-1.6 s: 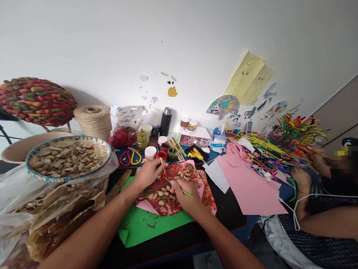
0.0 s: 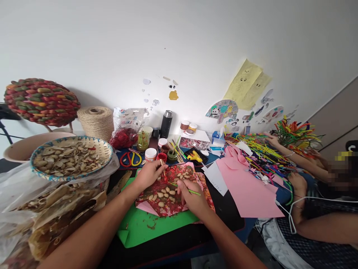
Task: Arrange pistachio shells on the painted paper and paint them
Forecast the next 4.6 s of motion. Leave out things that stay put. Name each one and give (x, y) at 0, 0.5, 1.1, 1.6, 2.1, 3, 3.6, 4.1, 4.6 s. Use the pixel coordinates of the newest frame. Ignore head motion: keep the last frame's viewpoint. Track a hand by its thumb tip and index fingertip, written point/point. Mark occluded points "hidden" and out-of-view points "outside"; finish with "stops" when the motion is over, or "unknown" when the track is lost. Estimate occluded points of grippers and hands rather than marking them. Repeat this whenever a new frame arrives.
green paintbrush: (193, 192) (199, 190) (185, 152) (172, 152) (179, 151) (206, 179) (203, 181) (201, 184) (204, 183)
wooden stick: (163, 167) (163, 168) (162, 165) (161, 165) (161, 165) (167, 175) stops
left hand: (167, 165)/(162, 172) (167, 165)/(163, 171) (166, 165)/(163, 172) (167, 166)/(165, 172) (167, 165)/(165, 171) (175, 174)/(168, 179) (173, 170)/(168, 176) stops
right hand: (178, 180)/(179, 194) (184, 177)/(184, 192) (175, 145)/(174, 156) (164, 148)/(165, 157) (170, 146)/(169, 156) (199, 170)/(194, 186) (196, 173)/(193, 187) (193, 175)/(192, 191) (197, 173)/(195, 188)

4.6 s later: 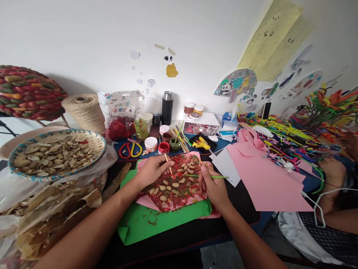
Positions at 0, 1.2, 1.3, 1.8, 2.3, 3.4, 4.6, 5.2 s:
green paintbrush: (210, 177) (204, 178) (204, 179) (194, 181) (192, 182) (195, 181) (193, 175) (193, 174)
wooden stick: (168, 164) (165, 166) (163, 165) (161, 166) (161, 165) (161, 163) (157, 160) (158, 159)
pistachio shell painted red: (174, 176) (174, 176) (174, 176) (163, 180) (163, 180) (164, 179) (163, 174) (163, 173)
left hand: (174, 162)/(170, 168) (173, 166)/(166, 170) (170, 164)/(164, 169) (169, 164)/(163, 168) (168, 164)/(162, 169) (168, 160)/(161, 167) (165, 158)/(158, 165) (165, 156)/(161, 162)
right hand: (202, 166)/(200, 182) (194, 169)/(192, 184) (193, 170)/(192, 185) (186, 171)/(184, 187) (185, 172)/(184, 188) (187, 171)/(185, 186) (186, 165)/(183, 179) (185, 166)/(183, 180)

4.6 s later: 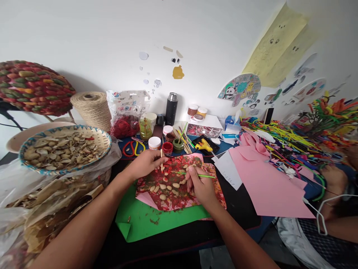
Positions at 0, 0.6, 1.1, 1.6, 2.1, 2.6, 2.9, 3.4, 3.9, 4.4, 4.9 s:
green paintbrush: (197, 176) (197, 176) (195, 176) (195, 179) (197, 179) (197, 179) (190, 179) (190, 179) (190, 179) (193, 175) (195, 173)
right hand: (190, 166)/(187, 180) (190, 167)/(186, 180) (189, 167)/(186, 182) (188, 170)/(186, 184) (189, 170)/(186, 184) (190, 170)/(187, 184) (182, 170)/(180, 185) (181, 170)/(180, 185) (183, 169)/(181, 185) (186, 166)/(183, 180) (189, 165)/(185, 178)

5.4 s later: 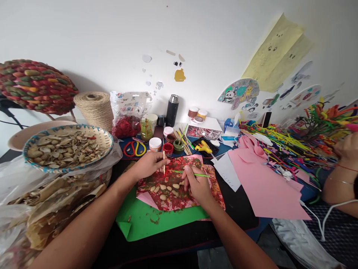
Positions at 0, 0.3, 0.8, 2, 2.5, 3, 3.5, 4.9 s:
green paintbrush: (193, 174) (192, 174) (194, 175) (195, 176) (197, 177) (200, 178) (193, 182) (192, 180)
right hand: (186, 165)/(183, 178) (185, 165)/(182, 178) (188, 166)/(183, 179) (190, 167)/(186, 181) (189, 167)/(185, 181) (192, 169)/(188, 183) (186, 173)/(184, 188) (184, 171)/(181, 186)

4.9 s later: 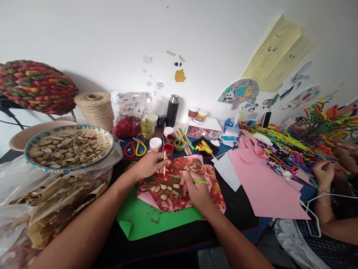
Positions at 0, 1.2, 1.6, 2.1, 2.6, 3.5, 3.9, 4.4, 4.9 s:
green paintbrush: (192, 180) (194, 184) (196, 185) (199, 185) (201, 186) (203, 185) (203, 184) (201, 184) (204, 182)
wooden stick: (164, 164) (165, 163) (169, 163) (172, 165) (168, 162) stops
left hand: (171, 162)/(165, 167) (171, 161)/(165, 167) (175, 161)/(169, 168) (178, 163)/(172, 169) (173, 159)/(168, 165) stops
right hand: (184, 171)/(182, 186) (187, 175)/(186, 191) (189, 176)/(187, 191) (191, 176)/(189, 190) (194, 176)/(191, 190) (195, 175)/(192, 189) (196, 175)/(193, 189) (192, 174)/(189, 189) (195, 171)/(191, 185)

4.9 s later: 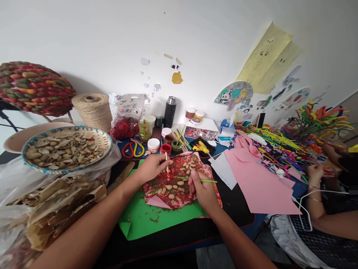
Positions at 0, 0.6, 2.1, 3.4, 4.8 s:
green paintbrush: (201, 181) (194, 183) (196, 186) (205, 183) (206, 187)
left hand: (172, 161)/(167, 167) (173, 161)/(167, 168) (171, 161)/(167, 166) (173, 162)/(167, 167) (176, 169)/(170, 172)
right hand: (192, 170)/(189, 184) (185, 174)/(183, 188) (186, 176)/(185, 191) (197, 173)/(194, 187) (197, 176)/(194, 191)

